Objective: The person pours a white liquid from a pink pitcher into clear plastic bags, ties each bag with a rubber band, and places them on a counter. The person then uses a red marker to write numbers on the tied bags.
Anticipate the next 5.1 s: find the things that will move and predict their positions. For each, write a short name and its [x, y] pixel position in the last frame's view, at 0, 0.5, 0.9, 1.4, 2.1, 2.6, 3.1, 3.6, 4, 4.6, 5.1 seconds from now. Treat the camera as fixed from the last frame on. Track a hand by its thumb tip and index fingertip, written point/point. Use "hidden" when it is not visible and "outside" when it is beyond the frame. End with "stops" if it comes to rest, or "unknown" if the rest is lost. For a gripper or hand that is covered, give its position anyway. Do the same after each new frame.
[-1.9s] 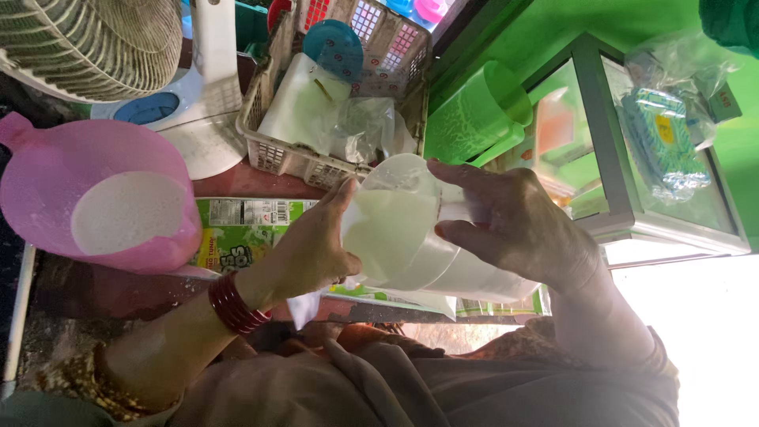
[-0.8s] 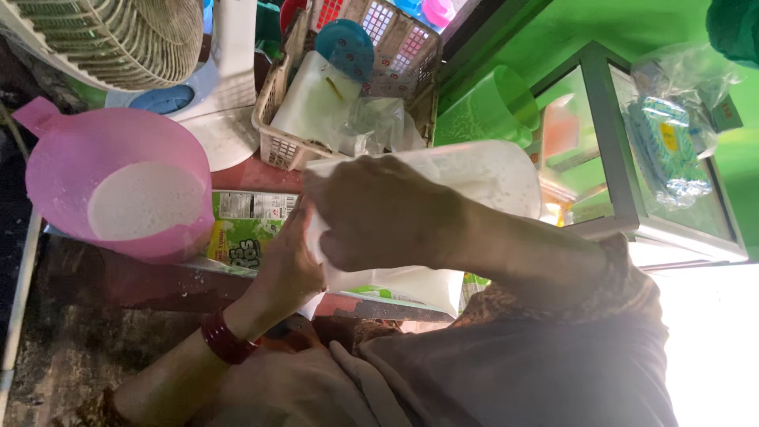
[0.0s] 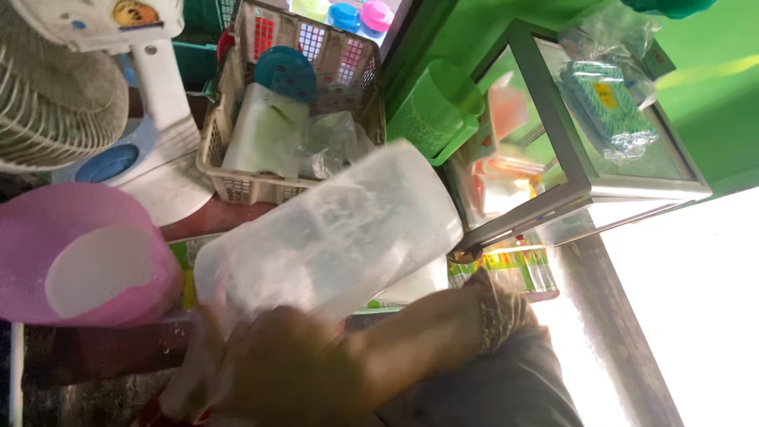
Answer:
clear plastic measuring jug: [332, 237] [429, 99] [355, 37] [359, 60] stops
plastic bag of white liquid: [268, 311] [265, 291] [260, 293] [262, 274] [281, 290] [283, 294] [271, 295] [275, 290] [287, 282] [274, 292] [279, 300]
long yellow tying strip: [282, 113] [282, 113] [282, 113] [282, 113] [282, 113] [282, 113] [287, 104] [313, 78] [330, 251] [274, 241] [281, 264]
left hand: [279, 322]/[253, 258] [252, 339]/[222, 254] [244, 337]/[219, 262] [245, 299]/[232, 242] [276, 287]/[276, 272] [294, 311]/[272, 279] [275, 301]/[276, 291] [257, 302]/[244, 281] [272, 278]/[289, 251] [279, 252]/[282, 252] [277, 267]/[279, 267]
right hand: [247, 348]/[223, 289] [484, 125]/[515, 88] [377, 32]/[407, 11] [302, 266]/[287, 248] [309, 286]/[304, 261] [297, 271]/[287, 265] [285, 108]/[288, 106] [322, 63]/[316, 62] [289, 203]/[289, 202] [272, 222]/[268, 217] [289, 247]/[281, 239]

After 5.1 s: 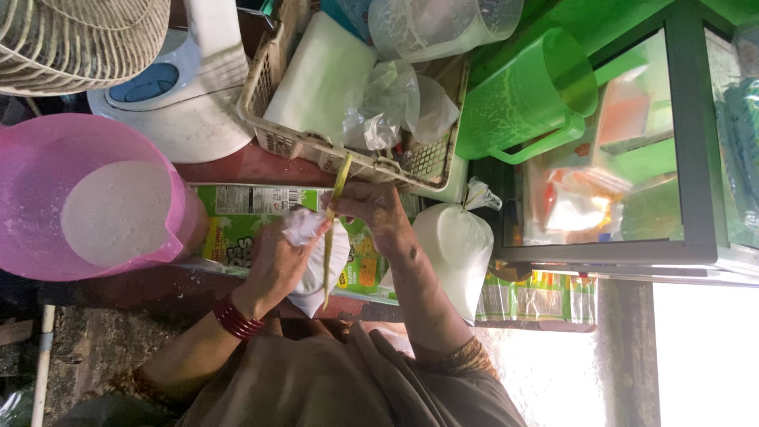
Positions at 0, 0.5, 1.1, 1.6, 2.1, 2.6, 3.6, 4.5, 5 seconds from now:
long yellow tying strip: [331, 225] [334, 242] stops
left hand: [320, 224]/[320, 224] [311, 223]/[314, 225] [274, 221]/[310, 222] [327, 232]/[325, 221] [307, 249]/[326, 224] [312, 247]/[318, 223] [318, 248]/[322, 232] [318, 251]/[319, 231] [325, 245]/[320, 231]
right hand: [336, 206]/[329, 196] [324, 230]/[322, 231] [337, 226]/[330, 209] [339, 221]/[335, 207] [332, 225]/[335, 224] [335, 228]/[334, 193] [331, 227]/[326, 216] [332, 230]/[331, 218] [330, 234]/[330, 200]

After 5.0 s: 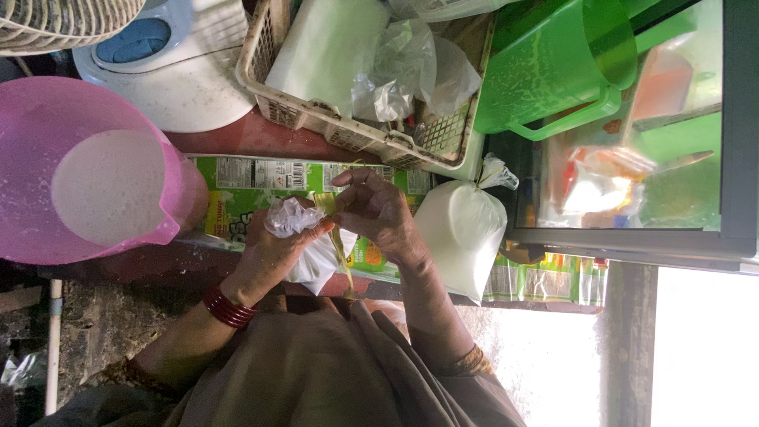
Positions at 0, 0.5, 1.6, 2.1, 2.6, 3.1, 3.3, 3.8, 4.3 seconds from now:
plastic bag of white liquid: [314, 251] [316, 248] [312, 227] [310, 240] [312, 249] [312, 246] [312, 247] [316, 249] [311, 234]
long yellow tying strip: [338, 241] [340, 240] [388, 218] [350, 229] [343, 235] [350, 238] [353, 241] [356, 251] hidden
left hand: [331, 230]/[326, 215] [302, 228]/[331, 212] [303, 205]/[293, 182] [308, 211]/[296, 203] [329, 226]/[321, 216] [319, 223]/[332, 205] [317, 223]/[336, 204] [328, 222]/[331, 202] [265, 178]/[300, 182]
right hand: [336, 220]/[336, 183] [338, 212]/[344, 186] [589, 203]/[601, 199] [509, 185]/[504, 178] [339, 209]/[331, 203] [340, 209]/[334, 199] [340, 211]/[338, 202] [337, 210]/[334, 205] [655, 196]/[662, 188]

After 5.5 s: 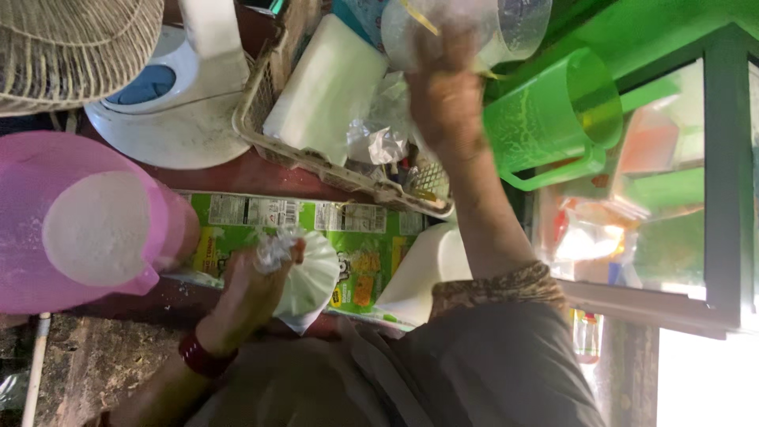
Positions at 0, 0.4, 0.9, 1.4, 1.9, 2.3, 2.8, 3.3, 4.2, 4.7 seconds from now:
plastic bag of white liquid: [302, 275] [304, 276] [311, 277] [323, 276] [334, 258] [338, 261] [333, 275] [307, 278] [325, 280] [306, 278]
long yellow tying strip: [433, 30] [374, 99] stops
thin yellow tying strip: hidden hidden [389, 104] [335, 232] [335, 233] [328, 227] [291, 262] [309, 221] [265, 256] [336, 247]
left hand: [290, 256]/[297, 249] [309, 280]/[309, 270] [304, 267]/[313, 256] [323, 259]/[337, 238] [332, 241]/[334, 230] [325, 258]/[327, 255] [336, 298]/[336, 291] [299, 252]/[292, 231] [319, 302]/[328, 295] [291, 268]/[296, 278]
right hand: [418, 79]/[415, 76] [362, 166]/[356, 170] [397, 125]/[394, 129] [376, 222]/[348, 241] [351, 294]/[329, 302] [218, 309]/[201, 323] [296, 251]/[289, 247] [319, 287]/[310, 282] [282, 270]/[265, 263] [346, 256]/[342, 266]

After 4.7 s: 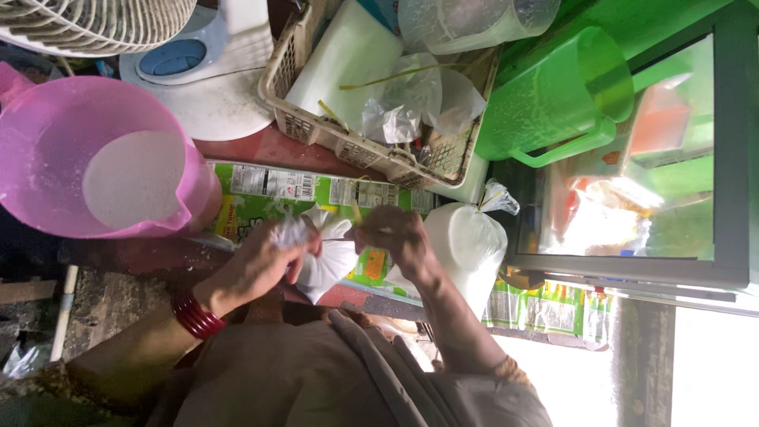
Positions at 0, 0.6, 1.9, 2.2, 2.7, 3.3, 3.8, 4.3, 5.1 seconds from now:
plastic bag of white liquid: [320, 253] [326, 255] [330, 255] [332, 260] [327, 272] [324, 265] [332, 262] [333, 251] [333, 249]
thin yellow tying strip: [352, 225] [354, 226] [313, 223] [355, 209] [342, 252] [329, 223] [335, 236] [340, 251] [327, 240]
left hand: [307, 241]/[311, 252] [340, 278]/[344, 282] [340, 288]/[347, 280] [337, 272]/[341, 266] [334, 264]/[337, 254] [323, 244]/[314, 226] [327, 249]/[329, 233] [328, 267]/[339, 243] [327, 245]/[334, 240]
right hand: [362, 234]/[356, 244] [340, 253]/[333, 240] [341, 245]/[333, 235] [348, 220]/[339, 222] [341, 263]/[335, 257] [350, 227]/[349, 222] [341, 238]/[341, 232] [344, 259]/[343, 250] [350, 272]/[343, 269]

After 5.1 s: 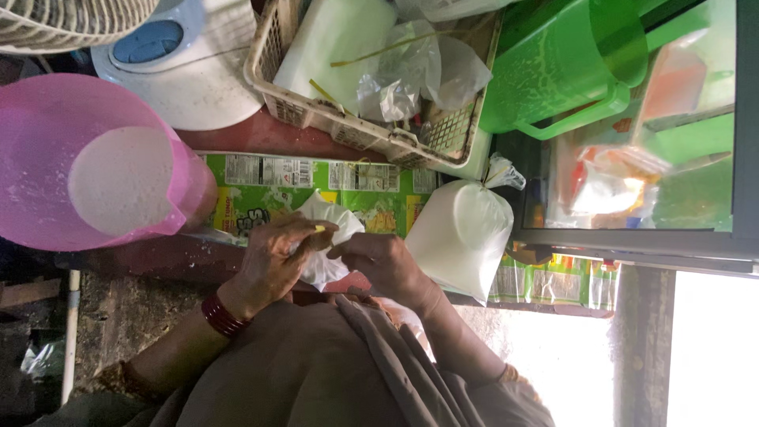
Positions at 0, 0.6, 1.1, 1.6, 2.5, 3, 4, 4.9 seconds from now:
plastic bag of white liquid: [326, 240] [329, 245] [317, 264] [308, 253] [295, 245] [291, 250] [290, 254] [301, 256]
thin yellow tying strip: [320, 230] [309, 225] [309, 280] [310, 275] [285, 276] [278, 273] [287, 254] [297, 271]
left hand: [319, 236]/[327, 230] [312, 243]/[316, 252] [305, 283]/[303, 293] [315, 284]/[318, 290] [276, 284]/[294, 273] [277, 273]/[294, 276] [279, 262]/[297, 254] [255, 259]/[260, 255]
right hand: [347, 261]/[339, 259] [331, 296]/[327, 302] [326, 323]/[324, 328] [329, 275]/[321, 277] [300, 293]/[296, 270] [302, 288]/[299, 276] [298, 268]/[292, 245] [342, 283]/[343, 280]

